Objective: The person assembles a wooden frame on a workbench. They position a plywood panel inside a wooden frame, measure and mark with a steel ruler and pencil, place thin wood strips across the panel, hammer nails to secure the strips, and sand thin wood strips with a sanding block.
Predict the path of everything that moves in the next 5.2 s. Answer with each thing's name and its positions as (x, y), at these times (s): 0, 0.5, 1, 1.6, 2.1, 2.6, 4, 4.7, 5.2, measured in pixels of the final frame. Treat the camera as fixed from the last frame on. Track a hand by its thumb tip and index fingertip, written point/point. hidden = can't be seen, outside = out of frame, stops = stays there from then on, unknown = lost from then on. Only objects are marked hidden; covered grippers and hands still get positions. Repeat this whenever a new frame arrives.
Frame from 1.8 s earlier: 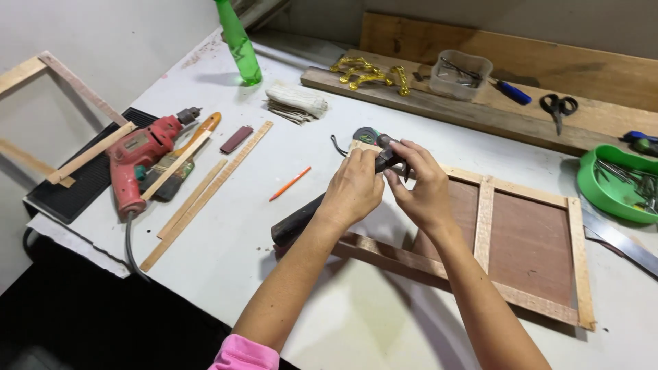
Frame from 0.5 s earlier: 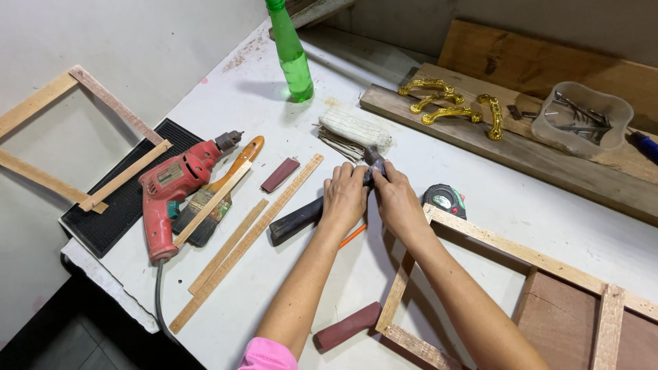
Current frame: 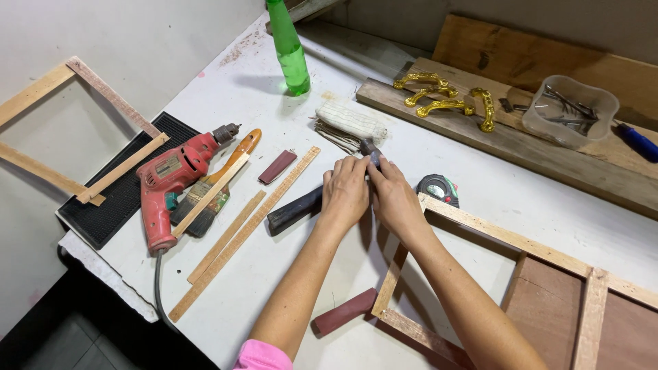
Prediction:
claw hammer with black handle: (317, 199) (332, 190) stops
left hand: (363, 181)/(367, 159) (414, 234)/(428, 214) (521, 359)/(546, 341) outside outside outside outside outside outside
right hand: (377, 191)/(371, 161) (425, 249)/(422, 220) (522, 368)/(526, 336) outside outside outside outside outside outside

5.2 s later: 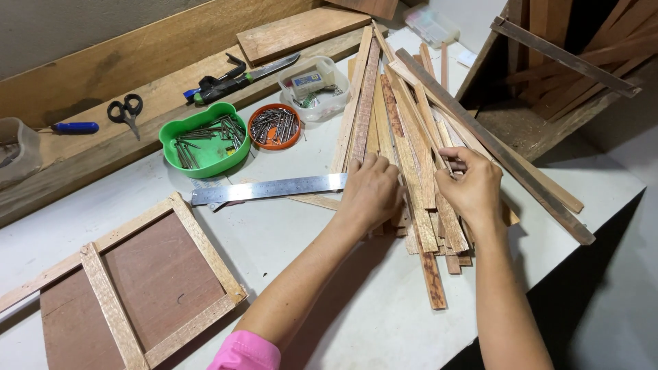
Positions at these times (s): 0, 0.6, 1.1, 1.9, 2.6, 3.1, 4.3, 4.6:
wooden frame with plywood panel: (67, 321) (67, 321) (67, 321) (67, 321) (67, 321) (67, 321) (96, 337) (93, 336)
short thin light wood strip: hidden hidden (410, 164) (377, 182) (303, 233) (295, 237) (312, 237) (312, 237)
left hand: (397, 187)/(387, 182) (401, 209)/(395, 182) (400, 192)/(400, 183) (344, 223)/(350, 206) (271, 314)/(275, 289) (278, 319)/(273, 308) outside/(142, 356) outside/(152, 349)
right hand: (447, 172)/(442, 152) (453, 168)/(447, 146) (457, 166)/(447, 143) (381, 189)/(358, 169) (304, 273)/(275, 257) (295, 276)/(269, 268) (216, 351)/(209, 273) (221, 345)/(206, 284)

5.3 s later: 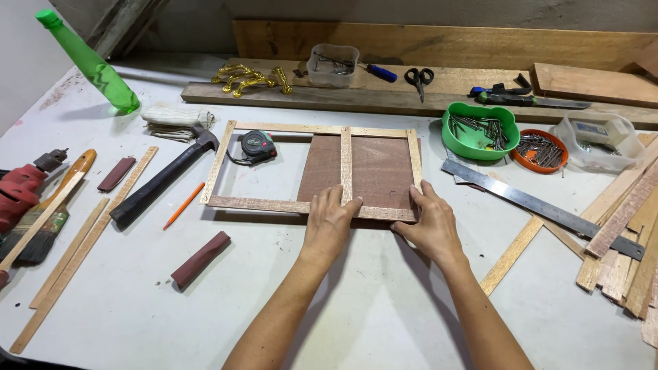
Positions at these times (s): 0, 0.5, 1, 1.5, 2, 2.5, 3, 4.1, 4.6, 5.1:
maroon sandpaper sanding block: (200, 259) (200, 259) (200, 259) (195, 264) (284, 236) (457, 238) (503, 238) (497, 237) (510, 235) (486, 238)
short thin light wood strip: (511, 256) (511, 256) (511, 256) (511, 256) (511, 256) (511, 256) (501, 228) (484, 229) (475, 241) (473, 226)
left hand: (339, 213)/(356, 199) (334, 205)/(349, 192) (276, 232)/(280, 215) (185, 277)/(187, 270) (274, 242)/(274, 237) (457, 243)/(454, 231) (481, 254)/(483, 252) (453, 241)/(460, 225) (434, 244)/(455, 231) (432, 237)/(442, 233)
right hand: (394, 231)/(414, 189) (387, 225)/(406, 181) (295, 234)/(290, 206) (198, 279)/(180, 260) (285, 247)/(271, 220) (471, 254)/(466, 219) (517, 253)/(515, 234) (472, 253)/(471, 229) (492, 243)/(486, 219) (462, 249)/(459, 223)

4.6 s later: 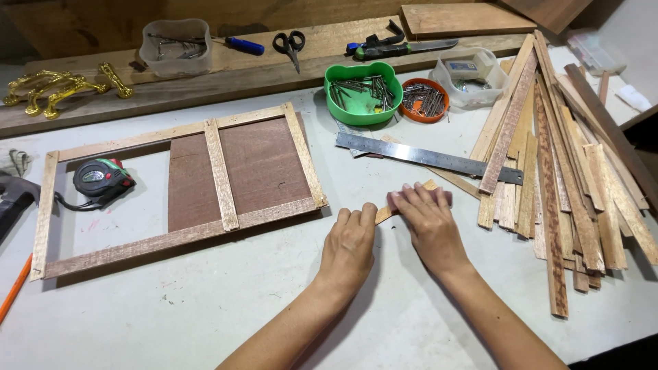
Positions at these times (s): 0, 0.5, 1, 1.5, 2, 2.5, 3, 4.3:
maroon sandpaper sanding block: (418, 199) (398, 210) (422, 182) (388, 199) (386, 207) (418, 176) (405, 189) (387, 207)
short thin light wood strip: (392, 210) (387, 194) (382, 200) (387, 194) (386, 197) (383, 201) (382, 204) (387, 197)
left hand: (351, 235)/(367, 216) (348, 226)/(356, 219) (344, 227)/(354, 227) stops
right hand: (405, 214)/(394, 192) (379, 230)/(369, 205) (407, 191)/(400, 172) (382, 214)/(364, 193) (377, 224)/(359, 199) (414, 185)/(399, 165) (403, 199)/(382, 181) (381, 221)/(365, 197)

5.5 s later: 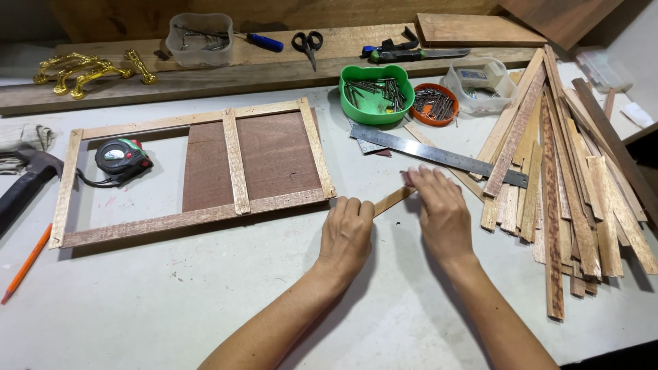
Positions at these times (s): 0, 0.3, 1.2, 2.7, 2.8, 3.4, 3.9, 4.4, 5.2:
maroon sandpaper sanding block: (424, 181) (400, 211) (402, 208) (388, 212) (392, 207) (388, 214) (419, 190) (431, 187) (423, 189)
left hand: (354, 215)/(361, 221) (355, 213)/(363, 216) (354, 215)/(364, 218) (357, 223)/(360, 224) (354, 222)/(357, 228) (353, 221)/(357, 225) (347, 223)/(354, 231) stops
right hand: (423, 196)/(410, 172) (383, 225)/(376, 198) (387, 219)/(380, 196) (375, 229)/(366, 206) (384, 220)/(372, 198) (376, 229)/(366, 208) (411, 201)/(402, 182) (418, 192)/(411, 177) (413, 197)/(406, 180)

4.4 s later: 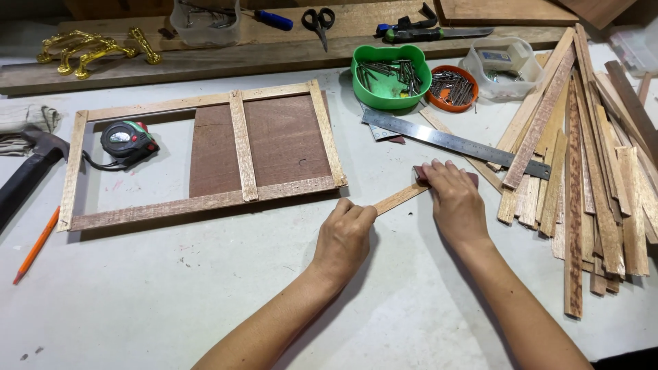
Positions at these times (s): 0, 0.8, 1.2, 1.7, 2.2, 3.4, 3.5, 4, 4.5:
maroon sandpaper sanding block: (445, 178) (436, 180) (438, 184) (398, 207) (450, 182) (414, 195) (439, 184) (398, 200) (414, 183)
short thin light wood strip: (401, 196) (398, 200) (396, 200) (409, 198) (400, 200) (402, 192) (398, 195) (402, 190) (396, 209)
right hand: (431, 183)/(424, 168) (426, 188)/(419, 171) (421, 192)/(413, 174) (392, 217)/(379, 195) (436, 187)/(429, 169) (403, 204)/(393, 187) (426, 188)/(417, 173) (387, 208)/(377, 189) (415, 192)/(414, 177)

